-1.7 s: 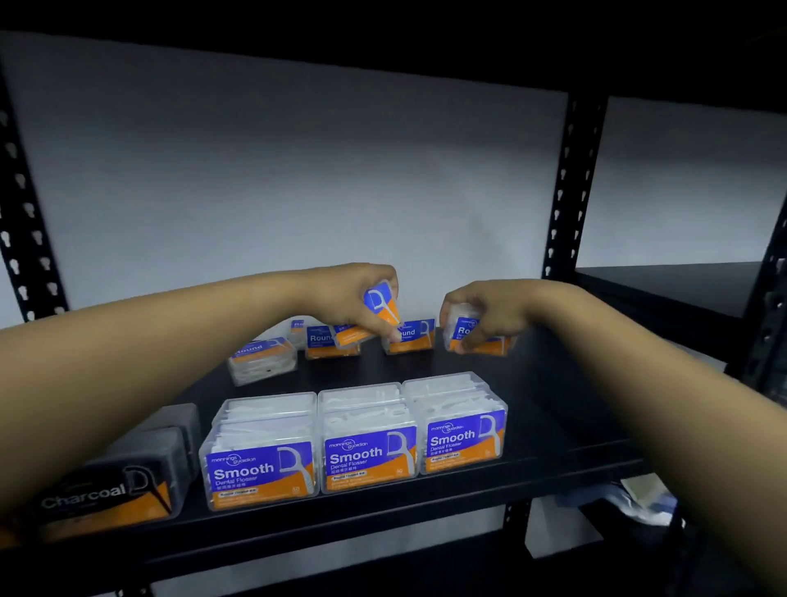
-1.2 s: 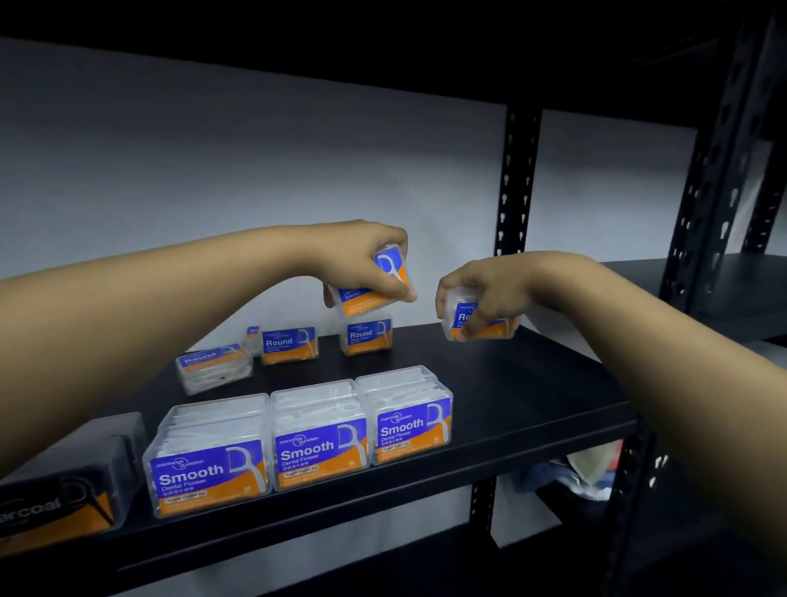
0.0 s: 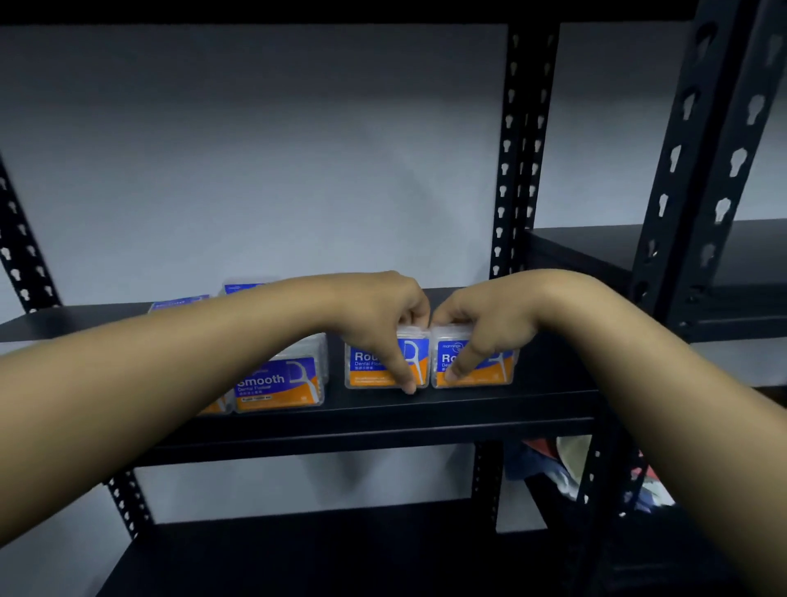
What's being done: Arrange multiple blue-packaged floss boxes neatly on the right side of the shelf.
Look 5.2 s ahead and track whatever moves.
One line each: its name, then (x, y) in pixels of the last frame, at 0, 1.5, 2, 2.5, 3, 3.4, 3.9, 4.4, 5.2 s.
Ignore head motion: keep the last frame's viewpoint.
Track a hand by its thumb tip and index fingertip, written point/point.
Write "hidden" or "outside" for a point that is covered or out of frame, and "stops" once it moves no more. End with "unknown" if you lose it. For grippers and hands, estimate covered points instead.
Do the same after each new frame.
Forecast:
blue Round floss box: (246, 288) (246, 288) (246, 288) (253, 297) (253, 300) (262, 273) (309, 259) (378, 292) (393, 319)
blue Round floss box: (328, 295) (328, 295) (328, 295) (328, 294) (325, 294) (341, 270) (428, 240) (519, 276) (549, 343)
left hand: (419, 391)/(414, 346) (262, 276)/(268, 264) (250, 292)/(265, 260) (264, 306)/(282, 285) (264, 318)/(275, 302) (281, 287)/(291, 275) (338, 267)/(339, 252) (409, 309)/(405, 289) (426, 320)/(436, 295)
right hand: (448, 380)/(437, 357) (342, 283)/(339, 260) (311, 288)/(304, 261) (320, 304)/(311, 284) (310, 315)/(301, 302) (324, 293)/(313, 277) (407, 266)/(396, 245) (494, 310)/(480, 281) (529, 368)/(509, 336)

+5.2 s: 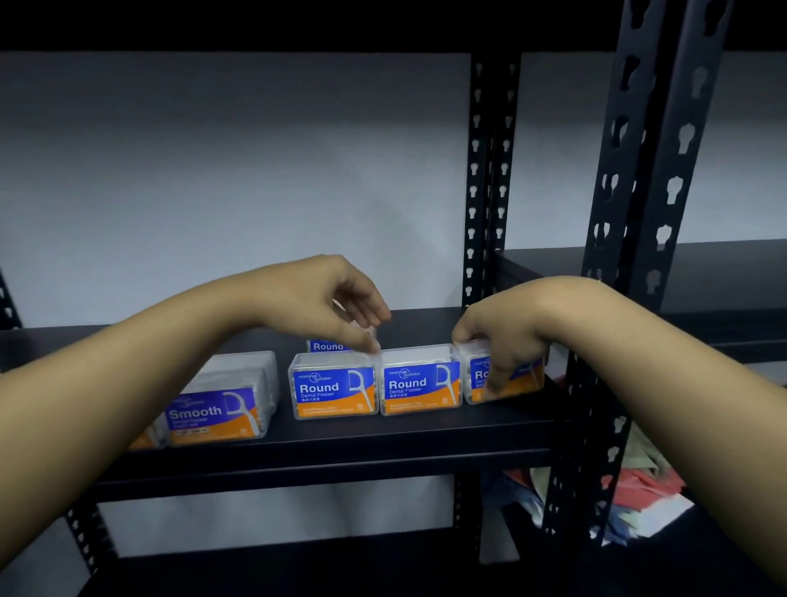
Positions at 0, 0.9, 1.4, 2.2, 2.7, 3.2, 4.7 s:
blue Round floss box: (140, 337) (140, 337) (140, 337) (140, 337) (140, 337) (140, 336) (114, 338)
left hand: (374, 347)/(387, 321) (384, 404)/(391, 370) (336, 344)/(346, 326) (208, 283)/(212, 277) (127, 321)/(135, 302) (139, 332)/(147, 324) (132, 358)/(143, 343)
right hand: (482, 397)/(463, 363) (475, 411)/(455, 365) (401, 361)/(398, 339) (286, 292)/(297, 280) (200, 308)/(209, 290) (205, 313)/(214, 296) (189, 351)/(196, 318)

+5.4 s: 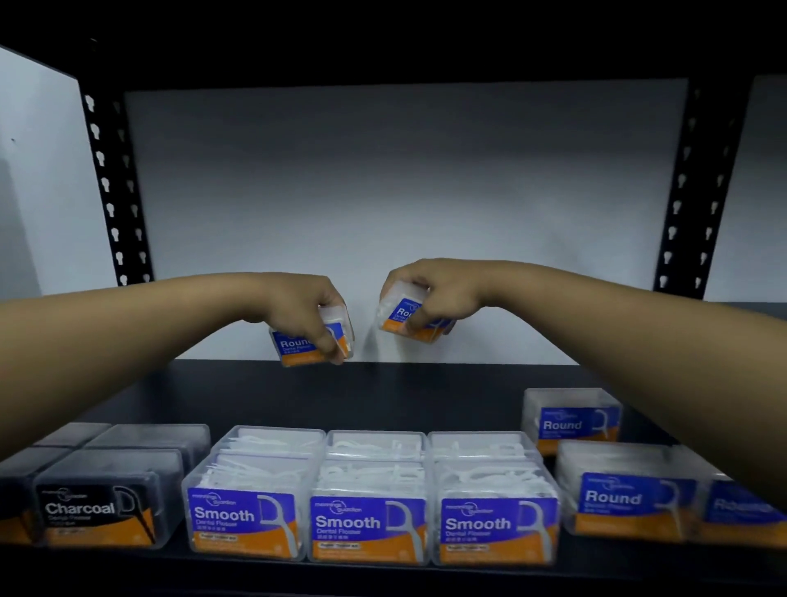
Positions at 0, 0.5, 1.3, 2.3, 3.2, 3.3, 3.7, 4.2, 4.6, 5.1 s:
blue Round floss box: (572, 420) (572, 420) (572, 420) (572, 420) (567, 421) (568, 422) (579, 427) (597, 432) (603, 437) hidden
blue Round floss box: (312, 337) (413, 303) (643, 348) (669, 422) (682, 428) (680, 428) (696, 434) (707, 437) (718, 440) (733, 450)
blue Round floss box: (416, 314) (539, 271) (764, 349) (755, 420) (782, 429) (777, 429) outside outside outside hidden
left hand: (341, 354)/(343, 335) (446, 322)/(438, 303) (669, 368)/(649, 338) (682, 428)/(656, 398) (629, 424)/(613, 406) (634, 424)/(615, 409) (651, 430)/(636, 417) (697, 416)/(673, 435) (728, 421)/(674, 441) (730, 426)/(680, 446)
right hand: (405, 327)/(384, 303) (523, 286)/(490, 259) (768, 371)/(712, 336) (768, 433)/(707, 409) (692, 407)/(683, 407) (683, 404)/(680, 406) (707, 410)/(701, 419) (728, 430)/(719, 427) (720, 441)/(722, 461) (725, 422)/(733, 456)

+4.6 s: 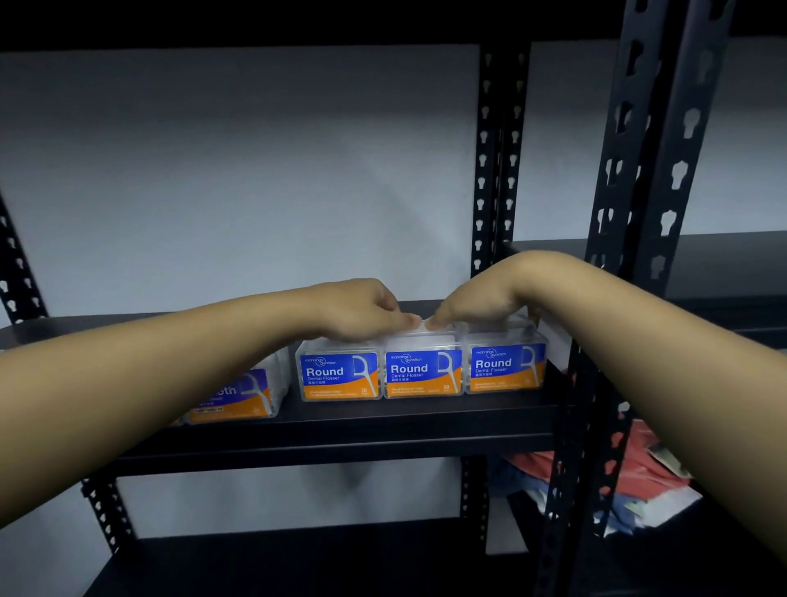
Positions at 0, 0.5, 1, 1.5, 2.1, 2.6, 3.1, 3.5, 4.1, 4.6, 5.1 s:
blue Round floss box: (338, 370) (340, 377) (338, 383) (341, 385) (346, 390) (346, 393) (349, 396) (351, 398) (334, 382) stops
blue Round floss box: (505, 362) (505, 367) (503, 374) (501, 380) (503, 386) (502, 388) (500, 388) (499, 389) (501, 382) stops
blue Round floss box: (498, 327) hidden hidden hidden hidden hidden hidden hidden hidden (513, 336) (513, 336)
left hand: (421, 316)/(403, 336) (422, 319)/(398, 338) (423, 318)/(396, 338) (409, 318)/(391, 338) (407, 317)/(387, 342) (403, 317)/(386, 339) (399, 315)/(378, 346) (410, 320)/(391, 340) (332, 268)/(321, 298) (292, 322)/(275, 358) (292, 302)/(283, 329)
right hand: (418, 331)/(444, 350) (416, 316)/(439, 343) (417, 313)/(441, 343) (424, 318)/(447, 345) (432, 318)/(449, 347) (435, 319)/(444, 344) (439, 318)/(446, 342) (434, 318)/(441, 337) (403, 299)/(420, 320) (360, 328)/(378, 340) (342, 311)/(361, 322)

